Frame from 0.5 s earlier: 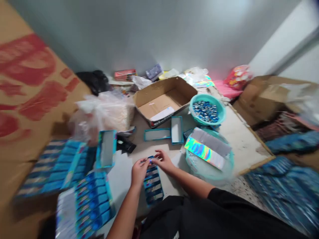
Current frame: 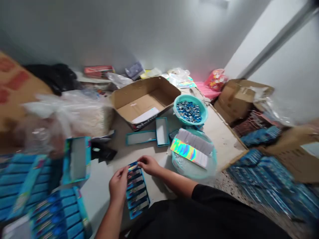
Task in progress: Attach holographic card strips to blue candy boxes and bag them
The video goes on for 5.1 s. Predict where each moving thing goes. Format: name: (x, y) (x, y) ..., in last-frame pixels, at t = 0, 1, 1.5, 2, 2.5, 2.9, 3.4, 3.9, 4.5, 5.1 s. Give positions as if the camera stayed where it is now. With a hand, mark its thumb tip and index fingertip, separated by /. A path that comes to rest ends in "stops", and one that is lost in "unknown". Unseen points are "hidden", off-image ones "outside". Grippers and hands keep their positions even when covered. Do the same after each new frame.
left hand: (129, 165)/(129, 166) (129, 170)/(126, 167) (139, 198)/(132, 203) (187, 192)/(190, 184) (184, 159)/(181, 154) (150, 166)/(145, 168) (136, 204)/(137, 193) outside outside outside

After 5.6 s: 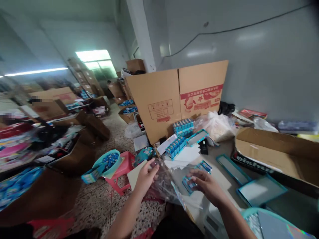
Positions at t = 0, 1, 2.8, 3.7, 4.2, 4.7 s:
clear plastic bag: (167, 185) (175, 181) (203, 137) (191, 134) (181, 158) (169, 187)
left hand: (159, 164)/(155, 159) (175, 180)/(182, 176) unknown
right hand: (192, 174)/(191, 174) (188, 176)/(197, 184) (202, 136)/(207, 131) (192, 128)/(193, 126) (169, 162)/(168, 153) (168, 186)/(169, 185)

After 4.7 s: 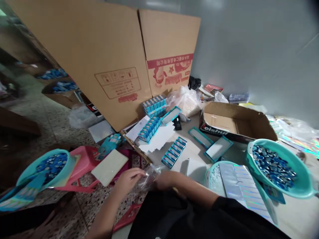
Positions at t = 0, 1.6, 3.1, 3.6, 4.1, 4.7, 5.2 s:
blue tray of candy boxes: (174, 152) (173, 150) hidden hidden (177, 173) (174, 172) (178, 168)
clear plastic bag: (151, 178) (162, 168) (149, 152) (157, 159) (142, 126) (150, 115) (163, 106)
left hand: (145, 173)/(148, 176) (165, 154)/(165, 157) (134, 147)/(139, 142) (160, 151)/(162, 144) (153, 134)/(152, 137) (165, 128)/(167, 128) (165, 140)/(172, 140)
right hand: (150, 179)/(151, 177) (179, 156)/(175, 159) unknown

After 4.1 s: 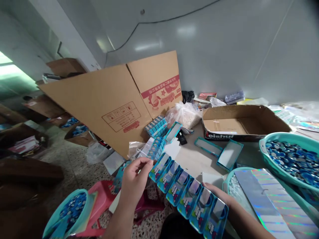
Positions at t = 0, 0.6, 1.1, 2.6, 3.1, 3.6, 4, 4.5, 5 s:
blue tray of candy boxes: (187, 194) (184, 193) (185, 188) (174, 199) (183, 202) (185, 188) (184, 194) stops
clear plastic bag: (141, 154) (144, 144) (154, 133) (169, 133) (180, 148) (184, 158) (183, 175) (183, 173) (183, 182)
left hand: (151, 160)/(152, 162) (159, 152)/(161, 152) (162, 163)/(166, 162) unknown
right hand: (200, 182)/(192, 190) (197, 183)/(191, 190) (202, 188)/(187, 182) (191, 173)/(183, 161) (200, 181)/(193, 165) (197, 173)/(195, 162) (190, 183)/(187, 178) (189, 180)/(190, 175) (189, 187)/(188, 180)

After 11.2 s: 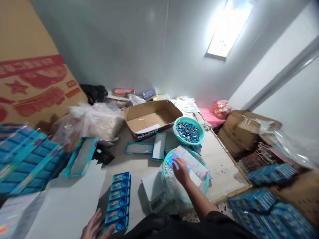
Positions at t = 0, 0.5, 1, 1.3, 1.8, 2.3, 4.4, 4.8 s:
sheet of holographic strips: (188, 165) (188, 165) (192, 171) (191, 180) (197, 167) (167, 187) (122, 185) (84, 203)
sheet of holographic strips: (16, 212) (16, 212) (16, 212) (16, 212) (16, 212) (16, 212) (16, 212) outside
left hand: (109, 222)/(100, 212) (121, 180)/(115, 177) (159, 185)/(155, 180) (166, 166)/(163, 166) (173, 170)/(172, 172) (121, 204)/(103, 211) outside outside
right hand: (172, 165)/(171, 159) (180, 183)/(187, 167) (182, 181)/(185, 168) (183, 191)/(183, 180) (186, 174)/(193, 161) (179, 175)/(174, 167) (149, 176)/(162, 156) (114, 184)/(125, 165)

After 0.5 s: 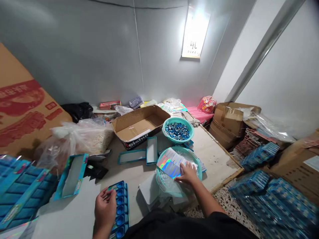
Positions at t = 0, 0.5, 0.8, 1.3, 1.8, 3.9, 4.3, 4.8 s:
sheet of holographic strips: (175, 164) (180, 166) (180, 174) (177, 159) (141, 177) (108, 191) (68, 214) (65, 215)
sheet of holographic strips: (20, 231) (20, 231) (20, 231) (20, 231) (20, 231) (20, 231) outside outside
left hand: (115, 189)/(109, 187) (152, 186)/(149, 182) (159, 167)/(157, 167) (160, 167)/(160, 169) (108, 205)/(91, 214) outside outside outside
right hand: (175, 180)/(180, 164) (176, 178)/(178, 165) (179, 188)/(178, 177) (177, 170)/(184, 157) (163, 170)/(160, 164) (139, 177)/(149, 157) (106, 193)/(114, 172) (101, 203)/(104, 187)

